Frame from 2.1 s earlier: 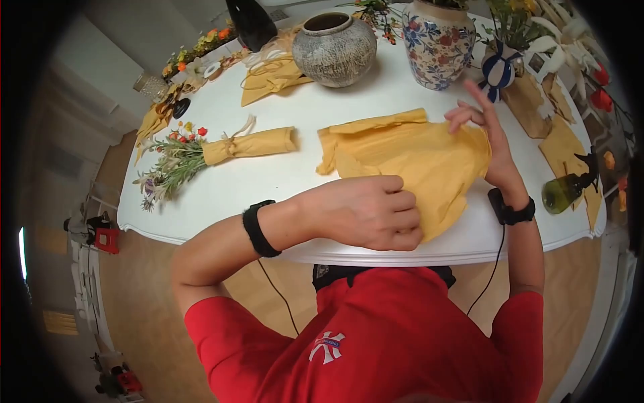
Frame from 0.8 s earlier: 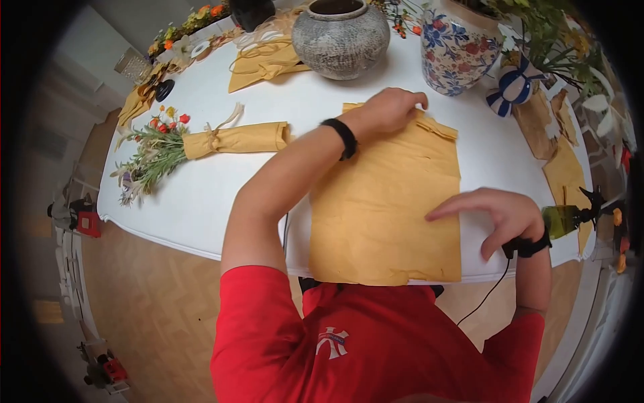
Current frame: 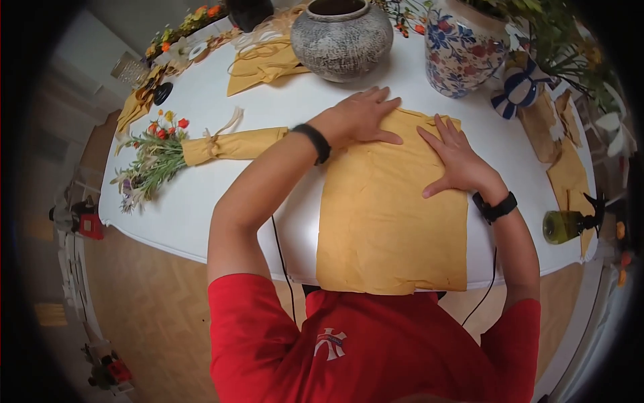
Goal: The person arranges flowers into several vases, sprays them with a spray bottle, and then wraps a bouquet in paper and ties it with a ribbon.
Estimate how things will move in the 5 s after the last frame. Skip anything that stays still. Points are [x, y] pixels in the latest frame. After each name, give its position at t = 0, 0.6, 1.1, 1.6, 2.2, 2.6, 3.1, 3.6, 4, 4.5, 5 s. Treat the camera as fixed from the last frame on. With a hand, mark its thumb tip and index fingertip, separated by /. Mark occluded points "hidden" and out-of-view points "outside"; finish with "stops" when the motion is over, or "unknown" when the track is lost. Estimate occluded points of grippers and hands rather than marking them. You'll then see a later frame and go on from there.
large mixed flower bouquet: [508, 8] [508, 8] [508, 8] outside outside hidden hidden outside hidden hidden hidden
left hand: [399, 140]/[397, 101] [395, 146]/[391, 98] [404, 144]/[406, 89] [488, 11]/outside outside outside outside outside outside outside unknown
right hand: [426, 199]/[422, 128] [425, 197]/[425, 128] [460, 123]/[475, 84] outside outside outside outside unknown

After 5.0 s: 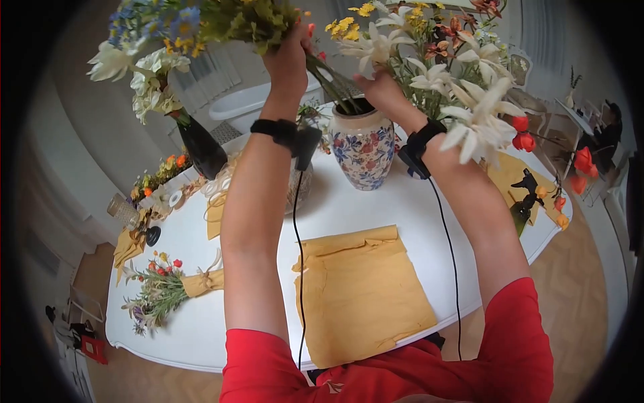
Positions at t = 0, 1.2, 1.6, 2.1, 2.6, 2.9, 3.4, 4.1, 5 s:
large mixed flower bouquet: [226, 20] [115, 164] [132, 153] [111, 174] [96, 249] [148, 304] [203, 242] [216, 252] [241, 283]
small paper-wrapped bouquet tied with ribbon: [188, 285] [188, 285] [188, 285] [188, 285] [188, 285] [188, 285] [190, 282] [151, 291] [188, 281]
left hand: [305, 23]/[298, 22] [180, 153]/[176, 144] [197, 148]/[194, 142] [167, 132]/[172, 125] [124, 191]/[132, 204] [184, 259]/[199, 240] [248, 290]/[250, 265] [193, 278]/[190, 267] [300, 276]/[307, 254]
right hand: [353, 76]/[367, 71] [339, 95]/[341, 90] [312, 74]/[312, 75] [205, 101]/[207, 94] [199, 240]/[196, 206] [263, 288]/[266, 266] [308, 250]/[313, 235] [324, 248]/[330, 239] [323, 280]/[324, 264]

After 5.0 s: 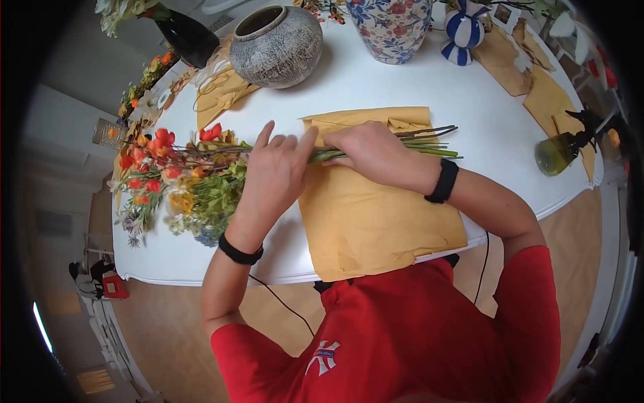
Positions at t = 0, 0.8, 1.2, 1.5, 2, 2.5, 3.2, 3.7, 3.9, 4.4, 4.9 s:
yellow wrapping paper sheet: [377, 199] [379, 196] [384, 206] [382, 208] [379, 199] [383, 201] [391, 195] [388, 187] [387, 182] [387, 188] [367, 161]
large mixed flower bouquet: [221, 179] [222, 177] [222, 174] [210, 177] [206, 189] [217, 182] [217, 181] [216, 184] [211, 204] [219, 210] [211, 210]
left hand: [301, 164]/[312, 133] [311, 157]/[314, 143] [309, 149]/[306, 134] [323, 156]/[315, 104] [344, 147]/[336, 133] [334, 142]/[331, 129] [343, 150]/[331, 138] [349, 154]/[332, 126] [335, 166]/[334, 147] [336, 164]/[335, 150] [333, 151]/[328, 136]
right hand: [332, 169]/[334, 147] [372, 110]/[359, 110] [375, 147]/[358, 130] [372, 139]/[352, 126] [370, 134]/[351, 117] [358, 147]/[356, 129] [370, 159]/[364, 135] [365, 149]/[358, 131] [365, 142]/[353, 126] [362, 170]/[366, 150] [355, 133]/[343, 118]

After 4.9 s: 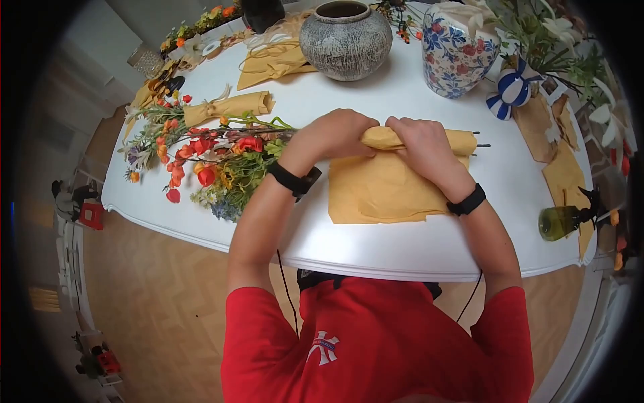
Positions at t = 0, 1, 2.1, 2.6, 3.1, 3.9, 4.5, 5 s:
yellow wrapping paper sheet: [394, 173] [405, 145] [395, 158] [395, 140] [402, 151] [392, 142] [381, 151] [380, 147]
large mixed flower bouquet: [233, 166] [249, 146] [253, 129] [241, 157] [261, 133] [241, 150] [237, 159] [239, 152]
left hand: [371, 153]/[370, 138] [367, 127]/[378, 113] [373, 157]/[370, 136] [378, 152]/[376, 130] [379, 157]/[382, 136] [381, 153]/[376, 131] [368, 168]/[367, 151] [373, 169]/[361, 140]
right hand: [396, 144]/[392, 126] [409, 128]/[404, 109] [398, 165]/[402, 148] [404, 132]/[397, 116] [401, 161]/[405, 143] [395, 157]/[396, 138] [385, 166]/[388, 145] [389, 158]/[390, 140]

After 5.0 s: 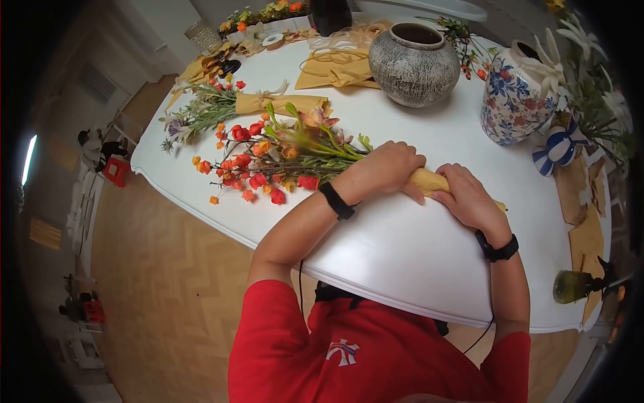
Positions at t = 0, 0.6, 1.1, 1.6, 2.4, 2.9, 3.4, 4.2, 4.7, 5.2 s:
yellow wrapping paper sheet: [430, 181] [430, 183] [431, 184] [430, 184] [434, 179] [435, 184] [434, 185] [439, 179] [445, 177] [449, 178]
large mixed flower bouquet: [290, 154] [319, 150] [332, 154] [307, 156] [306, 166] [328, 170] [301, 158] [309, 160] [315, 156] [316, 150]
beige ribbon: hidden [317, 54] [315, 55] [340, 8] [478, 170] [466, 171] [432, 182] [432, 182] [431, 179] [439, 185]
left hand: [419, 202]/[413, 170] [355, 76]/[352, 64] [350, 71]/[345, 68] outside unknown
right hand: [436, 194]/[440, 177] [438, 193]/[442, 176] [441, 199]/[442, 180] [441, 200]/[445, 182] [444, 193]/[446, 178] [443, 198]/[442, 180] [443, 199]/[446, 183] [440, 192]/[448, 179] [450, 193]/[455, 175] [456, 190]/[460, 176]

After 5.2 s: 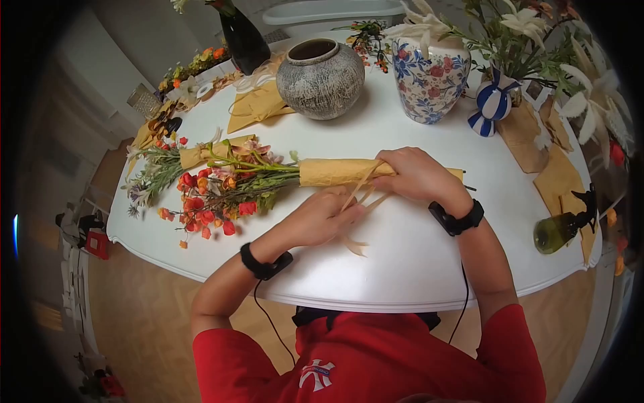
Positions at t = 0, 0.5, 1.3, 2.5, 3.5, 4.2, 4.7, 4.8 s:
yellow wrapping paper sheet: [370, 173] [362, 176] [363, 184] [363, 178] [365, 185] stops
large mixed flower bouquet: [229, 186] [224, 191] [214, 187] [213, 183] [223, 181] stops
beige ribbon: [362, 183] [341, 177] [365, 166] [356, 174] [357, 175] [360, 173] [363, 166] [366, 165]
left hand: [361, 210]/[351, 214] [319, 167]/[324, 198] [366, 126]/[362, 123] [337, 180]/[330, 182] [338, 197]/[331, 197] [342, 137]/[334, 128] [351, 149]/[342, 145] [355, 169]/[347, 168]
right hand: [378, 182]/[382, 168] [365, 176]/[362, 165] [369, 178]/[370, 171] [360, 186]/[363, 174] [366, 164]/[365, 168] [363, 161]/[362, 165] stops

